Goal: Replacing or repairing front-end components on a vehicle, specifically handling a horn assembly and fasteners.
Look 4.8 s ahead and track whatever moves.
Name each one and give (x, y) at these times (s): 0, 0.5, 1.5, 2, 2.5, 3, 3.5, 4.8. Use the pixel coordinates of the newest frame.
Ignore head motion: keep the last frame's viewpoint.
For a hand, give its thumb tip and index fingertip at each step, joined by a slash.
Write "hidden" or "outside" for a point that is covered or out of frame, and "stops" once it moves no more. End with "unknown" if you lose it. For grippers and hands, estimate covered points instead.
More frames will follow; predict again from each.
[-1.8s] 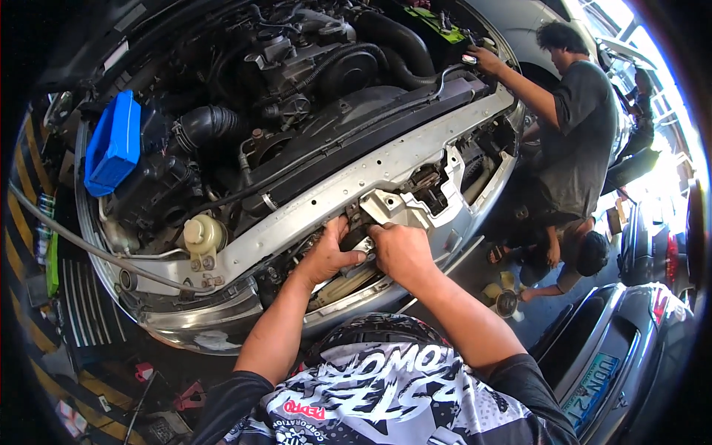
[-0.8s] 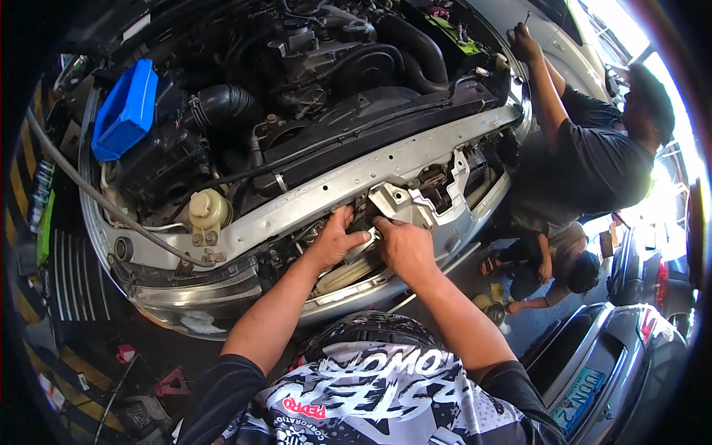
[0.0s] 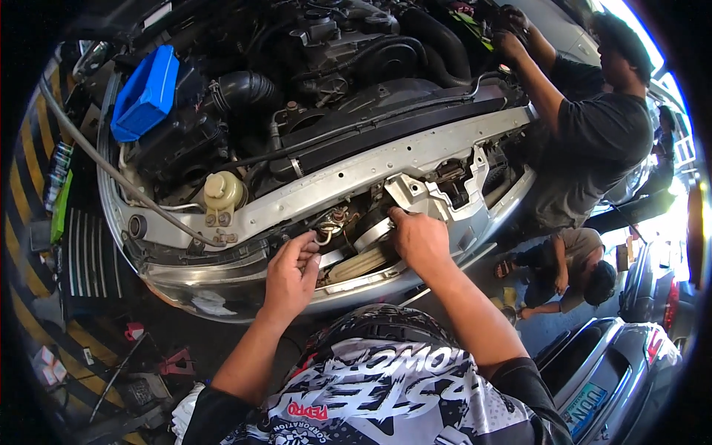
round black and silver horn: (373, 227) (371, 229) (375, 248) (385, 256) (408, 273) (405, 275) (392, 263) (373, 262)
black wire with ring terminal: hidden hidden hidden hidden (345, 254) (349, 259) (334, 278) (347, 211)
left hand: (317, 257)/(314, 236) (330, 234)/(336, 221) (339, 246)/(333, 238) (333, 254)/(329, 244) (351, 294)/(342, 273) (370, 282)/(370, 264) (333, 310)/(334, 289) (343, 221)/(353, 225)
right hand: (403, 229)/(395, 213) (402, 222)/(398, 219) (406, 246)/(396, 236) (424, 270)/(410, 247) (453, 284)/(443, 260) (448, 283)/(438, 261) (427, 272)/(420, 250) (400, 272)/(393, 255)

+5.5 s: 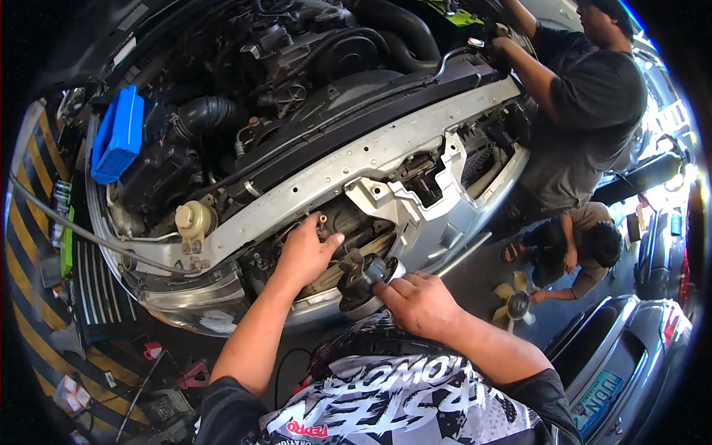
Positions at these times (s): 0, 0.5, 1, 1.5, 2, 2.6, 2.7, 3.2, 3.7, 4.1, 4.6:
round black and silver horn: (366, 284) (367, 298) (365, 299) (358, 269) (354, 279) (358, 286) (356, 287) (356, 289) stops
black wire with ring terminal: (323, 222) (326, 223) (330, 224) (334, 225) (335, 221) (340, 215) (334, 215) hidden hidden hidden hidden
small metal wrench: hidden hidden hidden hidden (380, 255) (383, 248) (379, 249) (379, 243) (388, 247) (390, 251) (395, 267)
left hand: (339, 235)/(322, 215) (344, 239)/(350, 228) (336, 260)/(350, 256) (338, 233)/(332, 225) (336, 229)/(330, 220) (344, 218)/(339, 217) (343, 217)/(338, 217) (348, 229)/(337, 212) (351, 246)/(344, 234) (350, 251)/(345, 242) (351, 254)/(343, 250)
right hand: (394, 303)/(383, 286) (395, 311)/(382, 293) (396, 311)/(382, 292) (390, 280)/(382, 257) (375, 273)/(375, 253) (372, 272)/(377, 254) (369, 274)/(374, 258) (369, 269)/(373, 264) (374, 272)/(381, 266) (376, 274)/(379, 263) (379, 287)/(387, 277)

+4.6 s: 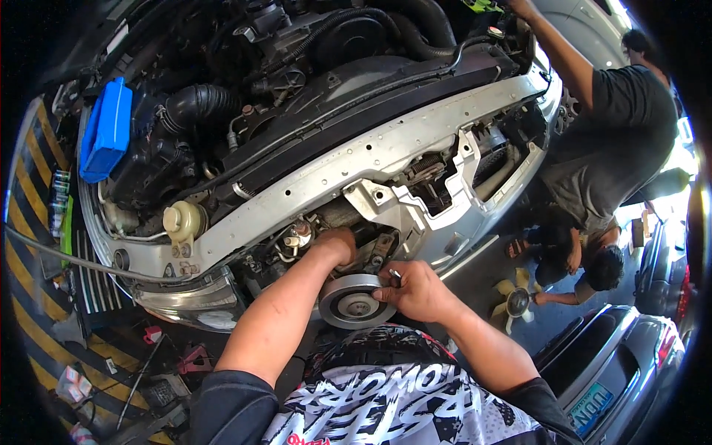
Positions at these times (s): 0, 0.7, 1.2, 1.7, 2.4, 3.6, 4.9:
round black and silver horn: (357, 300) (359, 306) (363, 304) (344, 296) (347, 261) (346, 247) (348, 250)
small metal wrench: (395, 276) (395, 305) (399, 293) (366, 247) hidden hidden hidden
left hand: (350, 252)/(342, 246) (346, 241)/(340, 232) (349, 238)/(342, 233) (349, 229)/(344, 224) (331, 237)/(336, 218) (332, 242)/(323, 220) (341, 218)/(342, 197)
right hand: (377, 297)/(386, 285) (382, 317)/(384, 301) (385, 307)/(387, 291) (359, 275)/(368, 272) (358, 258)/(364, 242) (364, 248)/(365, 240) (375, 263)/(375, 249)

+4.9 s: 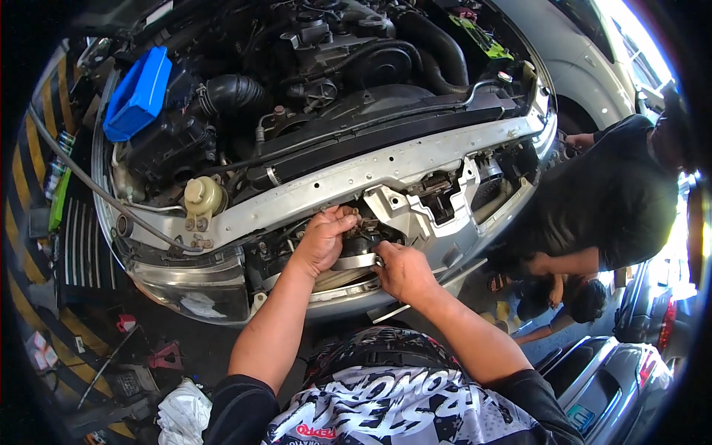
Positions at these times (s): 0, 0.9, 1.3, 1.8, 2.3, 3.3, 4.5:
round black and silver horn: (355, 251) (360, 248) (359, 245) (361, 240) (368, 241) (368, 239) (354, 249)
left hand: (356, 219)/(358, 202) (360, 222)/(365, 197) (355, 223)/(365, 209) (362, 208)/(366, 201) stops
right hand: (378, 267)/(381, 253) (379, 250)/(381, 234) (375, 249)/(380, 232) (382, 248)/(380, 230) (391, 234)/(384, 225) (374, 203)/(385, 195) (353, 232)/(356, 220)

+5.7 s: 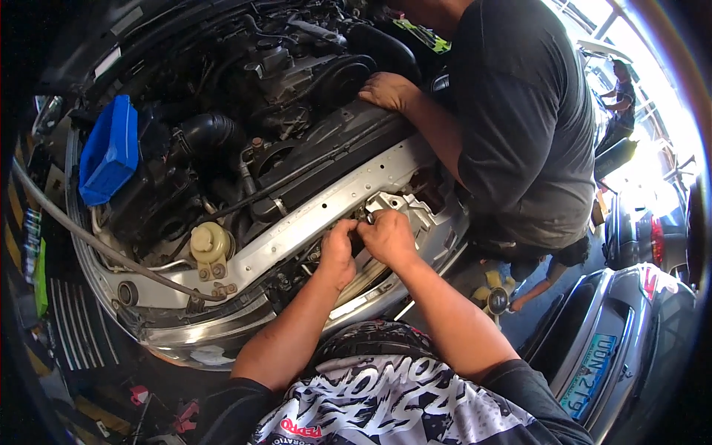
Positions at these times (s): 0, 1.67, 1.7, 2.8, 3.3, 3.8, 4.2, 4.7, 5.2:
left hand: (352, 222)/(358, 221) (356, 216)/(358, 209) (356, 217)/(358, 208) (360, 218)/(360, 212) (370, 236)/(363, 214) (356, 220)/(359, 215) (354, 215)/(359, 212) (350, 213)/(356, 209) (359, 217)/(362, 208)
right hand: (361, 225)/(372, 228) (363, 211)/(371, 213) (363, 210)/(371, 214) (368, 216)/(371, 214) (368, 208)/(366, 218) (367, 216)/(368, 219) (368, 214)/(374, 214) stops

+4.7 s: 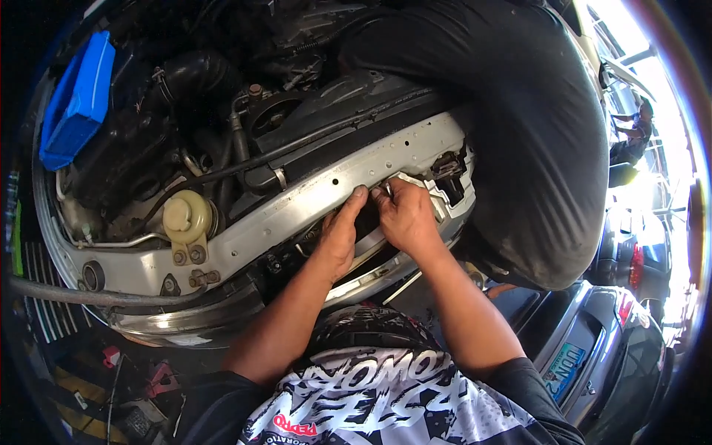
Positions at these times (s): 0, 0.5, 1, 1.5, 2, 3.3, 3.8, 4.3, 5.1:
small metal wrench: (387, 189) (396, 185) (395, 182) (416, 198) (399, 189) (390, 191) stops
left hand: (362, 190)/(366, 184) (370, 196)/(373, 184) (372, 193)/(373, 184) (372, 192)/(374, 187) (371, 192)/(373, 185) (364, 207)/(367, 195) (366, 207)/(371, 199) (367, 201)/(372, 201) (367, 198)/(373, 197)
right hand: (381, 192)/(385, 195) (380, 190)/(387, 190) (381, 189)/(384, 185) (400, 207)/(397, 203) (390, 199)/(394, 191) (381, 196)/(386, 197) (382, 192)/(388, 198) (384, 186)/(383, 190) (383, 188)/(383, 193)

